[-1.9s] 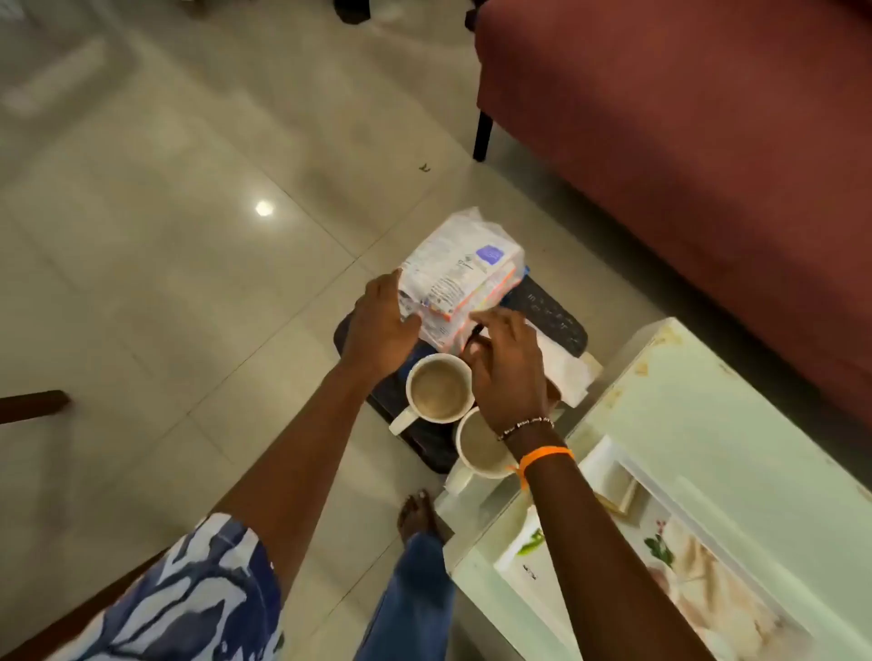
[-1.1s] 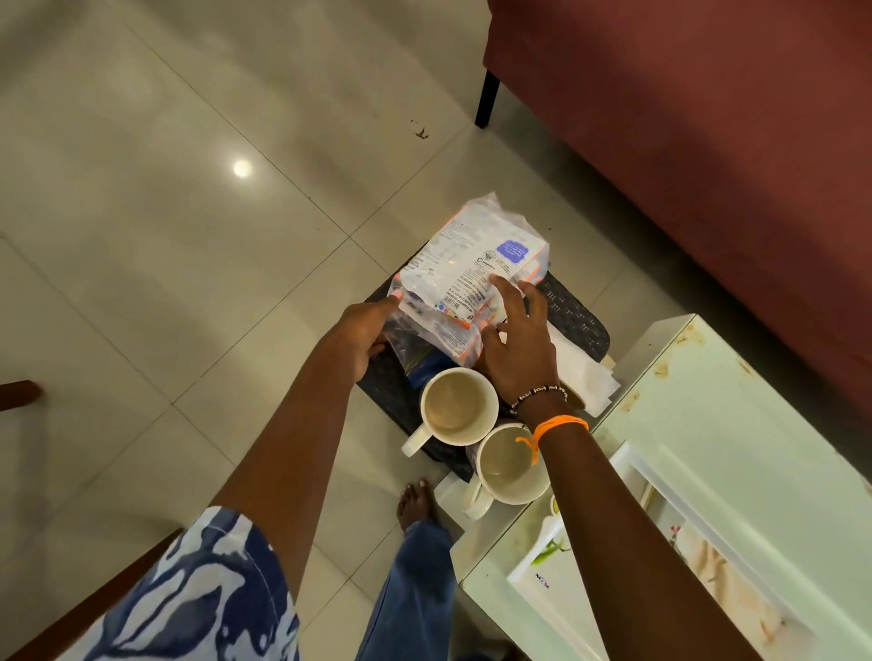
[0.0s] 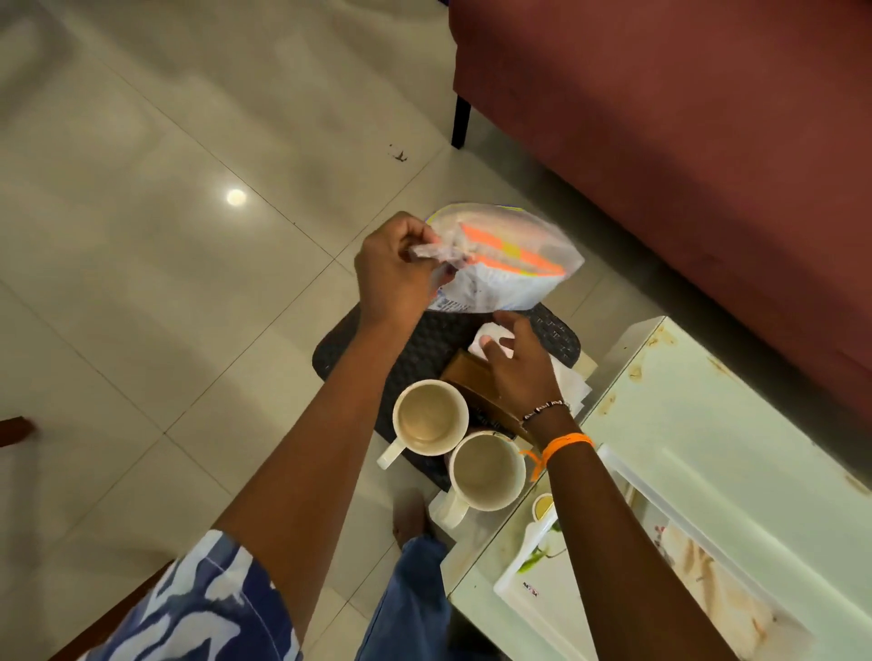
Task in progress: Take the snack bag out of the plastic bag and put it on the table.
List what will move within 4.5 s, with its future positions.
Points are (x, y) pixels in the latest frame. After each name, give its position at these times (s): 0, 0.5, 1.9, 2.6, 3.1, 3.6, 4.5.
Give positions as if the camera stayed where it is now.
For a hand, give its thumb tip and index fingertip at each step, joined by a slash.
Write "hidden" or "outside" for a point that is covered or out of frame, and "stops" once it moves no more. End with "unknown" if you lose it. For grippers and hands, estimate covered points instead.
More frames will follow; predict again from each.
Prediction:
clear zip bag with blue seal: (497, 259) (733, 492) outside outside outside outside outside
left hand: (451, 255)/(436, 246) (683, 589)/(702, 630) outside outside outside outside outside
right hand: (483, 334)/(494, 309) (766, 511)/(719, 481) outside outside outside/(586, 654) outside/(612, 656) outside

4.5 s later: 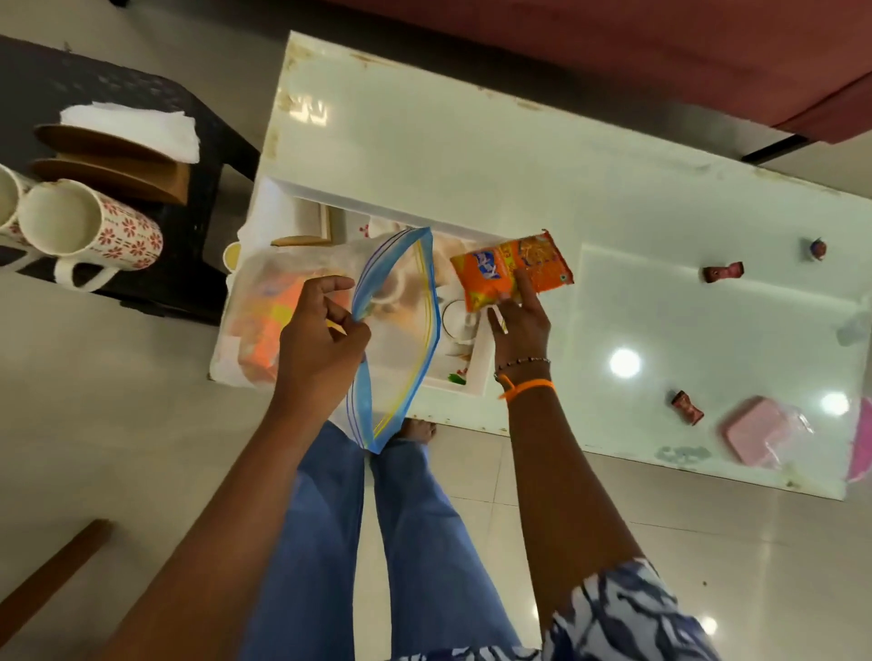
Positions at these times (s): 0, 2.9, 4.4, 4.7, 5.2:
clear zip bag with blue seal: (347, 327) (326, 341) (322, 350) (297, 341) (302, 336)
orange Kurkure snack packet: (512, 267) (489, 287) stops
left hand: (356, 320)/(352, 286) (308, 346)/(308, 317) (330, 356)/(329, 326) (251, 338)/(244, 307) (283, 347)/(287, 319)
right hand: (493, 308)/(506, 280) (454, 399)/(453, 374) (446, 320)/(441, 321) (303, 347)/(301, 322) (337, 340)/(340, 331)

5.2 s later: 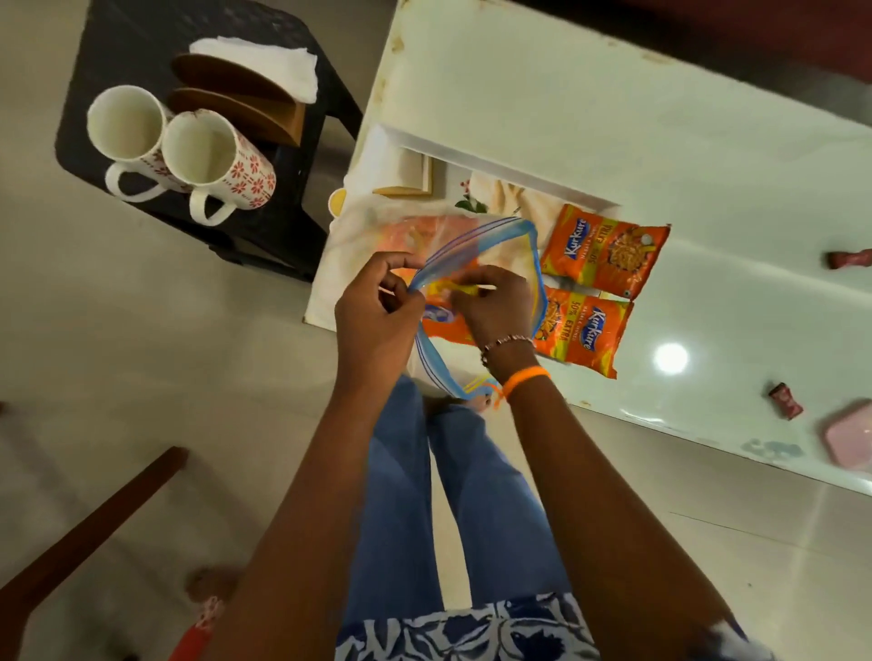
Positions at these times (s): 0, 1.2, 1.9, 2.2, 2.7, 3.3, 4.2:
clear zip bag with blue seal: (436, 279) (452, 296) (367, 316) (332, 327) (342, 314) (366, 301) (371, 298)
orange Kurkure snack packet: (447, 311) (519, 189) (525, 178) stops
orange Kurkure snack packet: hidden (424, 268) (326, 269) (311, 283) (552, 312) (483, 293) (479, 294)
left hand: (416, 289)/(423, 261) (404, 306)/(421, 279) (330, 356)/(329, 320) (317, 350)/(352, 314) (313, 331)/(349, 287) (354, 328)/(384, 285) (371, 329)/(395, 287)
right hand: (452, 290)/(454, 282) (593, 209)/(576, 187) unknown

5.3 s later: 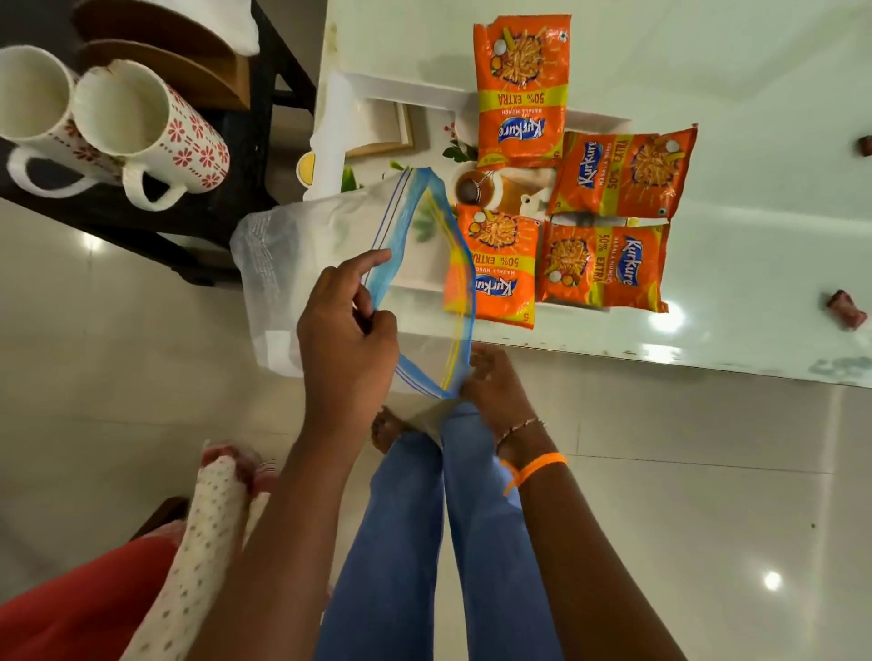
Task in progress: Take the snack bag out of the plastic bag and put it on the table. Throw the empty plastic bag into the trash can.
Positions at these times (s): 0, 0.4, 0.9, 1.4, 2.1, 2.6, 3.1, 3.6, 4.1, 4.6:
clear zip bag with blue seal: (354, 279) (421, 259) (663, 363) (868, 371) outside outside outside outside outside outside
left hand: (374, 310)/(388, 244) (437, 253)/(395, 185) (553, 295)/(545, 291) (777, 279)/(797, 291) outside outside outside outside outside outside
right hand: (457, 381)/(470, 351) (486, 331)/(471, 315) (796, 304)/(782, 291) outside outside outside outside outside outside outside

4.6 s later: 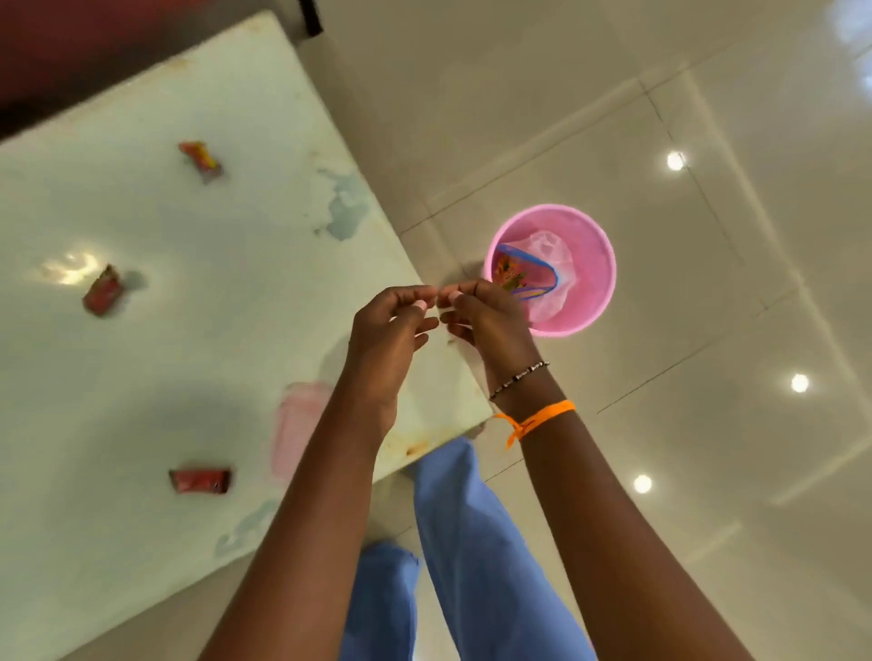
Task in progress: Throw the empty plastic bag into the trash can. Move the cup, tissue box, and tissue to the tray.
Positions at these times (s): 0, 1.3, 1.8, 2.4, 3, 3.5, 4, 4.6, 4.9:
left hand: (418, 304)/(441, 290) outside outside outside outside outside outside outside outside
right hand: (452, 300)/(444, 299) outside outside outside outside outside outside outside outside

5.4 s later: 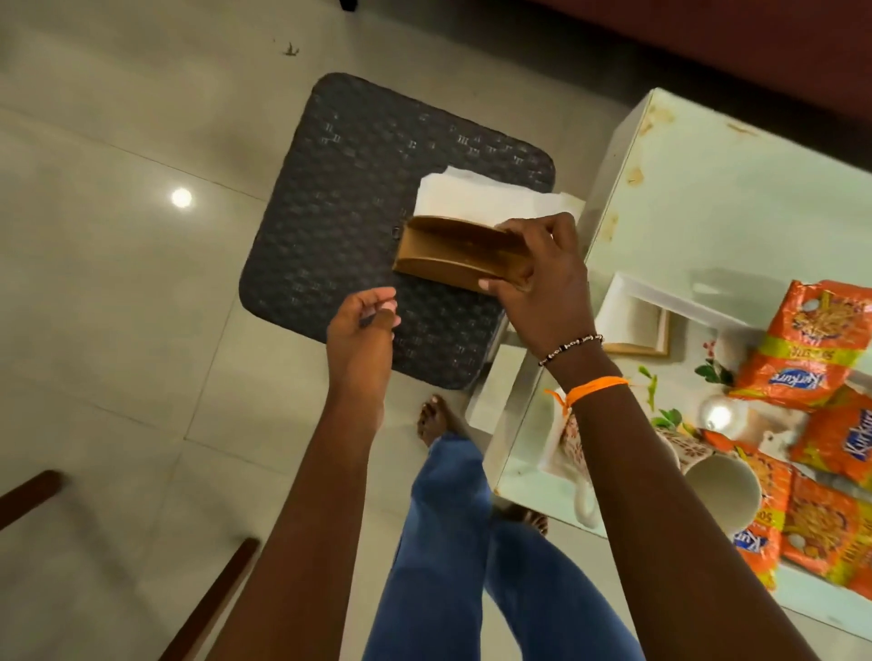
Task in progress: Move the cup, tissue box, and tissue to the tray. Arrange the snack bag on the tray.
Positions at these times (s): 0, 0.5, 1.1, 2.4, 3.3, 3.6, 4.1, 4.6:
orange Kurkure snack packet: (809, 345) (809, 345) (809, 345) (809, 345) (809, 345) (809, 345) (823, 333) (807, 341)
brown wooden tissue holder: (463, 253) (537, 335) (615, 366) (579, 381) stops
white folded tissue: (490, 200) (490, 200) (490, 200) (535, 251) (725, 420) (792, 442) stops
left hand: (392, 300)/(396, 287) (485, 371)/(489, 336) (631, 400)/(630, 405) (491, 266)/(489, 260) (596, 386)/(617, 349) (724, 363)/(751, 336) (828, 367)/(829, 341) (807, 382)/(770, 325)
right hand: (479, 276)/(502, 223) (610, 378)/(626, 329) (714, 441)/(732, 394) (569, 268)/(588, 265) (762, 436)/(762, 416) (851, 416)/(847, 396) (837, 391)/(834, 366) outside

